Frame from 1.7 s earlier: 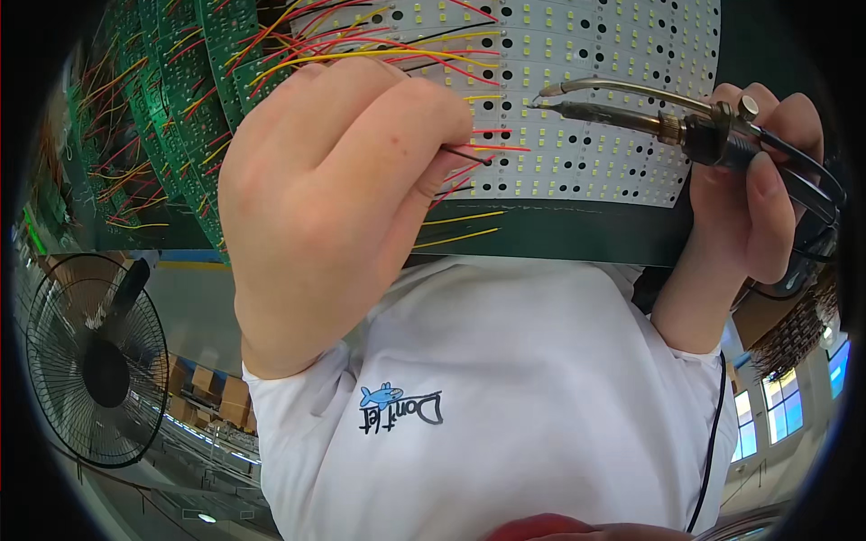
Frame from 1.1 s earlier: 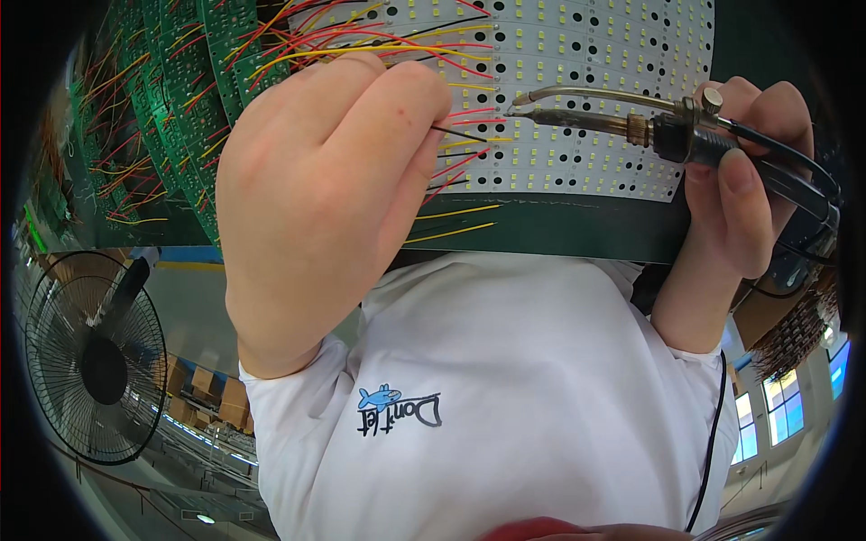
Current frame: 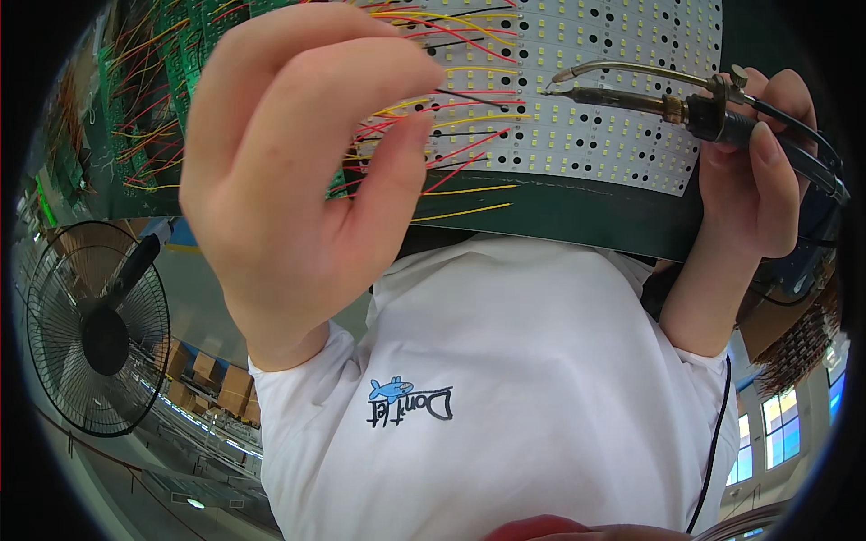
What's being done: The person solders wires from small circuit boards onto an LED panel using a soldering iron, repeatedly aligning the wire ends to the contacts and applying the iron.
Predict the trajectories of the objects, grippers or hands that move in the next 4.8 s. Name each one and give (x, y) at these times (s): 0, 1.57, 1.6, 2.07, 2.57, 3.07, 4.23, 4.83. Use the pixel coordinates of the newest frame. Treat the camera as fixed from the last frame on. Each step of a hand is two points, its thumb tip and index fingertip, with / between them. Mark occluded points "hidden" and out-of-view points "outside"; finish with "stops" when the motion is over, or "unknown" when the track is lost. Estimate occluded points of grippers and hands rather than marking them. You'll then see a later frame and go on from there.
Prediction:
soldering iron with solder feed tube: (704, 116) (709, 111) (711, 114) (706, 117) (714, 114) (708, 111) (684, 121) (676, 116)
left hand: (421, 101)/(417, 85) (482, 114)/(479, 108) (481, 113)/(479, 106) (463, 103)/(468, 101) (455, 103)/(460, 104) (426, 96)/(469, 80) unknown
right hand: (761, 147)/(764, 133) (766, 132)/(761, 108) (766, 135)/(763, 112) (767, 141)/(762, 123) (771, 140)/(766, 120) (768, 138)/(765, 121) (733, 148)/(746, 119) (727, 141)/(740, 111)

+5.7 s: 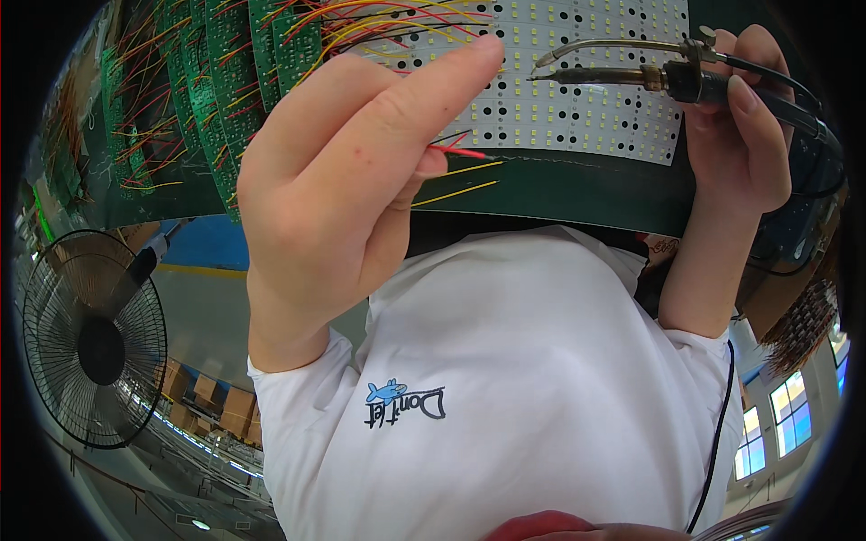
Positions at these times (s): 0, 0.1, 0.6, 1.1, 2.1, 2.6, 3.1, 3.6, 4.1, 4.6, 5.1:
soldering iron with solder feed tube: (682, 81) (681, 86) (664, 109) (652, 103) (657, 96) (645, 97) (651, 101) (686, 93) (677, 97) (666, 89) (663, 85)
green circuit board with red, yellow and black wires: (296, 51) (300, 60) (296, 58) (293, 61) (279, 62) (289, 60) (291, 55) (289, 17) outside (270, 8) (275, 14)
left hand: (434, 118)/(474, 64) (449, 104)/(476, 81) (447, 100)/(444, 93) (428, 103)/(437, 99) (424, 99)/(426, 94) (441, 99)/(440, 92) (442, 98)/(441, 92) (447, 89)/(432, 82) (388, 109)/(394, 87) (398, 93)/(407, 77) (395, 77)/(406, 64)
right hand: (742, 98)/(743, 85) (740, 101)/(742, 89) (717, 118)/(730, 108) (709, 117)/(722, 105) (721, 104)/(726, 91) (705, 114)/(712, 94) (714, 121)/(714, 97) (754, 125)/(743, 97) (746, 133)/(733, 92) (737, 114)/(715, 68) (737, 105)/(715, 61)

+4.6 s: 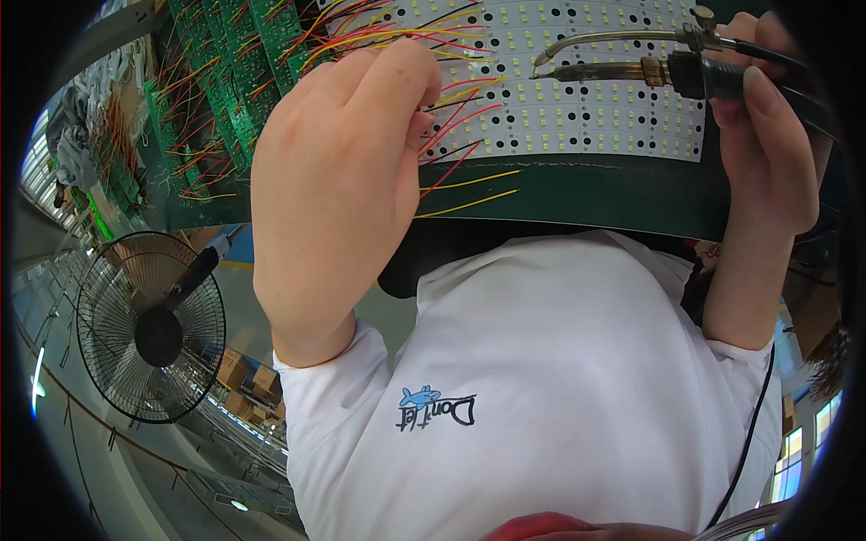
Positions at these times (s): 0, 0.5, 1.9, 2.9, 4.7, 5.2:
soldering iron with solder feed tube: (686, 74) (684, 71) (663, 76) (660, 72) (713, 49) (715, 49)
green circuit board with red, yellow and black wires: (284, 47) (291, 50) (291, 45) (286, 53) (340, 168) (340, 168)
left hand: (415, 108)/(418, 93) (411, 93)/(416, 81) (431, 88)/(432, 83) (427, 90)/(425, 82) (339, 193)/(325, 205) (361, 163)/(350, 150)
right hand: (764, 94)/(731, 43) (763, 84)/(731, 35) (728, 85)/(729, 55) (732, 84)/(726, 54) (794, 89)/(754, 36) unknown

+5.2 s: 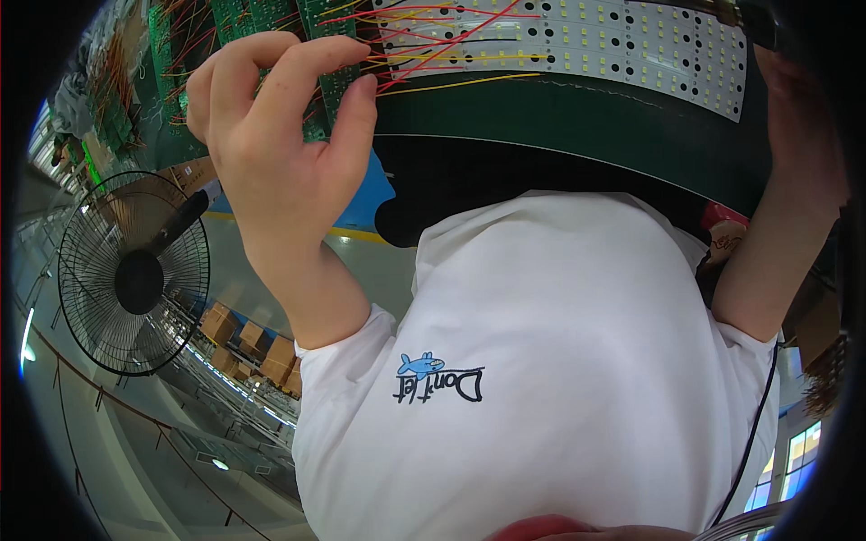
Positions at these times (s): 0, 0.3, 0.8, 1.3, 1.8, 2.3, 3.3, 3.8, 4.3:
soldering iron with solder feed tube: (743, 27) (745, 26) (748, 26) (737, 55) (718, 42) (720, 48) (730, 43) (741, 47) (738, 58)
green circuit board with red, yellow and black wires: (337, 78) outside outside outside outside outside outside outside outside
left hand: (359, 74)/(348, 57) (381, 45)/(390, 31) (427, 23)/outside (464, 9)/outside (466, 9)/outside (466, 1)/outside (467, 8)/outside (453, 6)/(435, 4) (474, 34)/(477, 24)

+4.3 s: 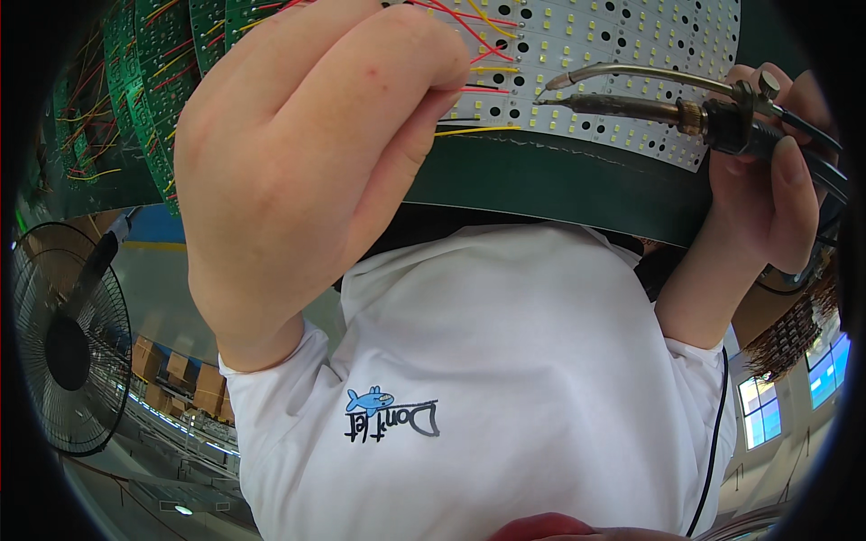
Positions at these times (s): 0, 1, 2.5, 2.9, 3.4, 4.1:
green circuit board with red, yellow and black wires: (245, 19) (248, 19) (249, 13) (249, 6) outside outside
left hand: (435, 74)/(449, 68) (447, 70)/(467, 63) (471, 76)/(488, 59) (475, 58)/(493, 55) (460, 57)/(498, 40) (458, 46)/(507, 46)
right hand: (789, 151)/(759, 102) (771, 155)/(751, 95) (800, 166)/(761, 90) (807, 173)/(778, 113) (799, 168)/(770, 96) (793, 161)/(776, 93)

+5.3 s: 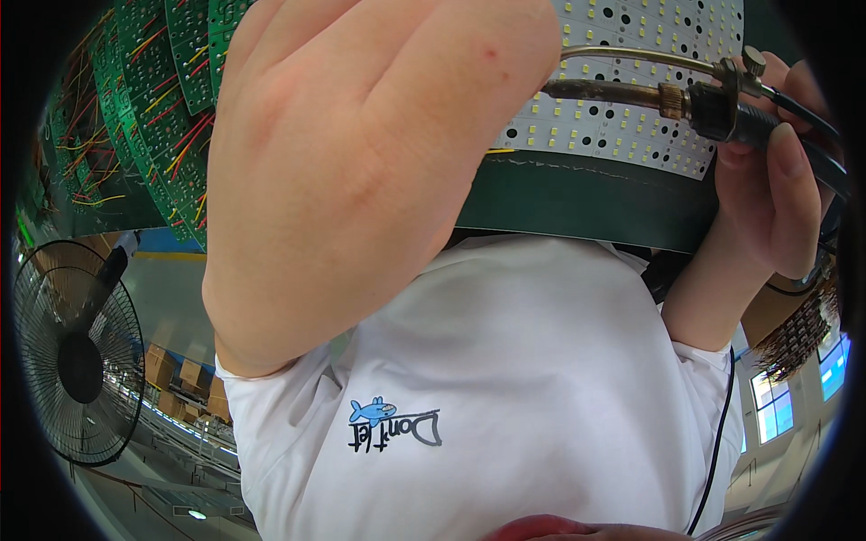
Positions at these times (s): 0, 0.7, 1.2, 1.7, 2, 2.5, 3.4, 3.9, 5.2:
soldering iron with solder feed tube: (709, 110) (719, 117) (707, 109) (708, 110) (707, 110) (724, 109) (703, 60) (752, 98) (713, 158)
green circuit board with red, yellow and black wires: (223, 34) (229, 34) (226, 32) (227, 28) (224, 30) (220, 85) (235, 57) (245, 28) (242, 57)
left hand: (448, 78)/(507, 72) (468, 82)/(506, 81) (462, 81)/(508, 75) (465, 82)/(505, 74) (466, 80)/(506, 72) (315, 157)/(306, 157) (267, 182)/(269, 193) (345, 157)/(342, 193) (422, 122)/(432, 124)
right hand: (773, 153)/(752, 94) (785, 171)/(755, 103) (786, 157)/(759, 89) (786, 153)/(772, 111) (786, 156)/(771, 119) (790, 138)/(754, 92) (768, 97)/(773, 64) unknown

